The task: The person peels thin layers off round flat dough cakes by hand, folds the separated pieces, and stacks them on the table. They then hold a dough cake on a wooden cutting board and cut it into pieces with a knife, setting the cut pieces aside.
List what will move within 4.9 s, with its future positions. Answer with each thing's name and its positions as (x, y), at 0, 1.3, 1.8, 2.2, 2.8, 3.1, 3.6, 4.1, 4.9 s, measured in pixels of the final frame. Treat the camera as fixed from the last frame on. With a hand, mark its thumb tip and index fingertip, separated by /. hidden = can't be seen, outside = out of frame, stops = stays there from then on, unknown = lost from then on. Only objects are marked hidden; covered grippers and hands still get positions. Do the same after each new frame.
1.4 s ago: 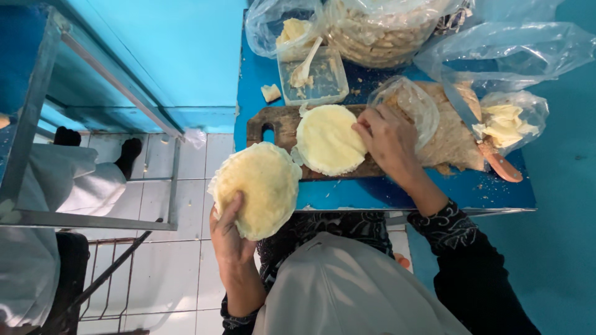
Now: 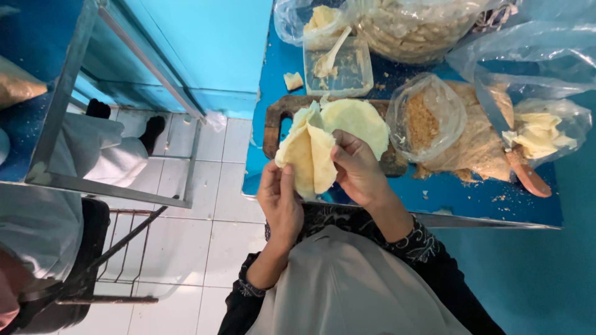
thick stack of round yellow dough sheets: (304, 154) (320, 151) (317, 157) (330, 154) (320, 158) (323, 164) (302, 174) (313, 171) (308, 177)
single thin dough sheet: hidden hidden hidden hidden hidden hidden (319, 187) (323, 189) (329, 194)
left hand: (290, 169)/(290, 160) (297, 170)/(305, 162) (303, 171)/(310, 165) (316, 177)/(316, 168) (308, 172)/(308, 160) (314, 183)/(312, 170) (292, 179)/(289, 171) (320, 193)/(297, 167) (311, 186)/(301, 172)
right hand: (333, 150)/(331, 148) (312, 183)/(317, 166) (327, 172)/(327, 156) (323, 189)/(334, 173) (341, 171)/(351, 155) (337, 172)/(344, 153) (324, 174)/(330, 168) (318, 176)/(325, 165) (331, 170)/(337, 165)

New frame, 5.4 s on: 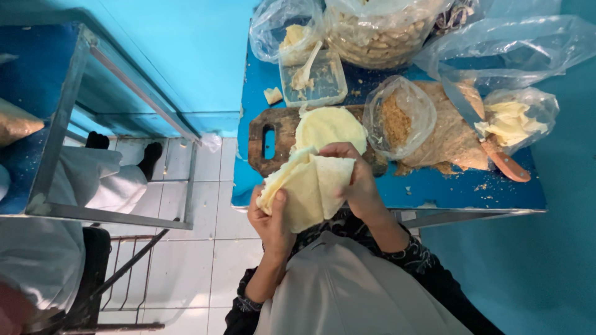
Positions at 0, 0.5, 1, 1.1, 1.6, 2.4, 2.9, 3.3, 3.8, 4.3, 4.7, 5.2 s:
thick stack of round yellow dough sheets: (291, 186) (288, 187) (289, 185) (292, 185) (271, 179) (264, 177) stops
single thin dough sheet: (321, 188) (312, 193) (312, 188) (315, 189) (290, 185) (323, 175) (431, 135) (331, 137) (328, 137) (334, 117) (330, 135) (330, 137)
left hand: (283, 188)/(281, 183) (279, 186)/(275, 173) (278, 197)/(277, 173) (279, 200)/(273, 169) (274, 172)/(255, 154) (265, 188)/(269, 191) (237, 168)/(234, 173) (246, 174)/(229, 160) (323, 169)/(303, 129) (314, 114)/(318, 107) (315, 161)/(320, 153) (312, 165)/(317, 159)
right hand: (327, 178)/(329, 159) (316, 163)/(316, 158) (316, 178)/(321, 160) (315, 173)/(324, 163) (285, 166)/(291, 158) (362, 149)/(363, 142) (436, 115)/(439, 112) (338, 157)/(330, 148) (339, 140)/(341, 134) (355, 109)/(353, 103) (359, 155)/(350, 147) (362, 157)/(357, 150)

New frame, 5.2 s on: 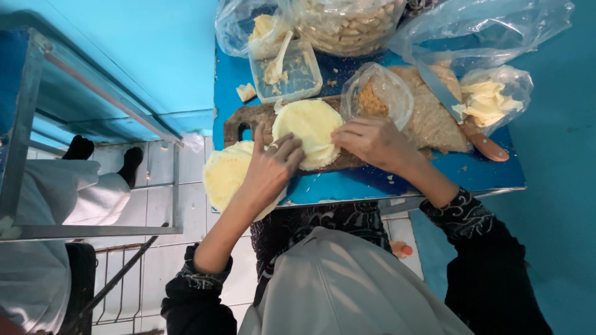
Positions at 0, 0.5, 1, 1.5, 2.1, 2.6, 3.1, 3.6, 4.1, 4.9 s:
knife with orange-brown handle: (465, 126) (465, 126) (470, 119) (360, 146) (331, 152) (333, 151) (337, 148) (334, 148) (335, 150) (326, 141)
left hand: (293, 160)/(298, 154) (309, 180)/(306, 154) (302, 168)/(305, 156) (306, 178)/(301, 159) (309, 190)/(303, 165) (271, 143)/(274, 122) (289, 158)/(310, 128) (289, 158)/(337, 98) (291, 153)/(319, 113) (294, 146)/(312, 120)
right hand: (342, 148)/(337, 141) (437, 128)/(441, 119) (481, 144)/(488, 135) (379, 176)/(380, 150) (343, 187)/(339, 160) (344, 192)/(337, 162) (343, 191)/(338, 161) (342, 186)/(339, 157) (337, 180)/(332, 152) (337, 172)/(331, 145)

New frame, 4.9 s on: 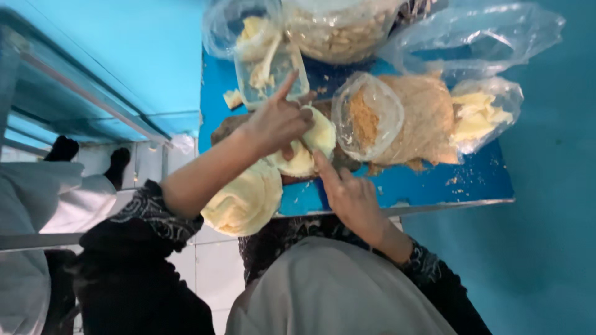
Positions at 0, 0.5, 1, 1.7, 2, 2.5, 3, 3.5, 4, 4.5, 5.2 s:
knife with orange-brown handle: (314, 154) (332, 174) (330, 170) (344, 185) (378, 197) (359, 179) (336, 167) (325, 166) (432, 229) (469, 147) (457, 139)
left hand: (284, 153)/(303, 127) (286, 152)/(302, 127) (290, 157)/(308, 128) (288, 156)/(309, 124) (290, 164)/(318, 119) (288, 170)/(325, 111) (289, 171)/(331, 110) (288, 168)/(333, 106) (288, 161)/(303, 128) (289, 157)/(301, 134) (293, 131)/(283, 110)
right hand: (327, 181)/(321, 154) (339, 194)/(332, 166) (343, 202)/(337, 175) (354, 213)/(348, 185) (393, 215)/(386, 186) (368, 199)/(360, 171) (342, 190)/(335, 161) (339, 196)/(329, 167) (447, 253)/(449, 219) (462, 169)/(479, 152) (351, 143)/(356, 128)

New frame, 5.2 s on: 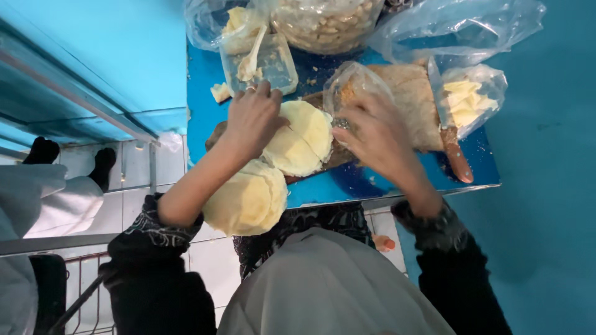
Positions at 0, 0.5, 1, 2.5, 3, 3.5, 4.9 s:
half-moon stack of dough sheets: hidden hidden hidden (382, 174) (290, 128) (288, 132) (284, 146)
left hand: (284, 125)/(273, 104) (278, 138)/(267, 110) (279, 136)/(265, 106) (279, 135)/(280, 131) (279, 123)/(285, 101) (285, 135)/(273, 110) (287, 169)/(278, 136)
right hand: (342, 135)/(347, 119) (308, 123)/(313, 99) (309, 122)/(319, 105) (394, 167)/(388, 139) (316, 116)/(322, 72) (310, 118)/(311, 103) (318, 149)/(311, 131)

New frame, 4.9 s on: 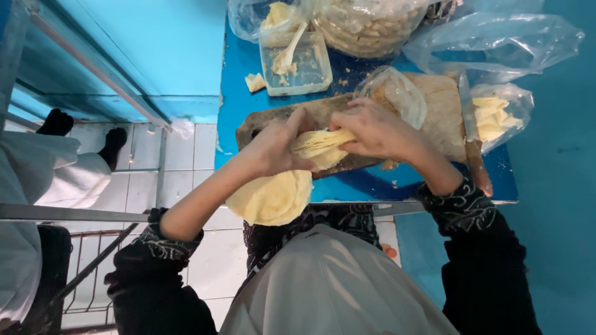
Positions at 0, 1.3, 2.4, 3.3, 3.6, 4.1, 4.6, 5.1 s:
pale stack of dough sheets: (321, 144) (305, 123) stops
half-moon stack of dough sheets: (321, 140) (306, 120) stops
thin torn dough piece: (329, 160) (329, 160) (322, 130) (305, 121) (304, 121) (313, 116) stops
left hand: (310, 166)/(304, 133) (294, 130)/(286, 123) (311, 141)/(305, 128) (283, 124)/(278, 117) (275, 127)/(267, 104) (300, 149)/(310, 131) (303, 142)/(317, 116) (303, 144)/(314, 121)
right hand: (342, 150)/(338, 131) (332, 118)/(344, 101) (342, 121)/(342, 110) (319, 99)/(319, 88) (320, 93)/(321, 88) (325, 93)/(325, 86) (329, 95)/(329, 89) (413, 115)/(413, 104)

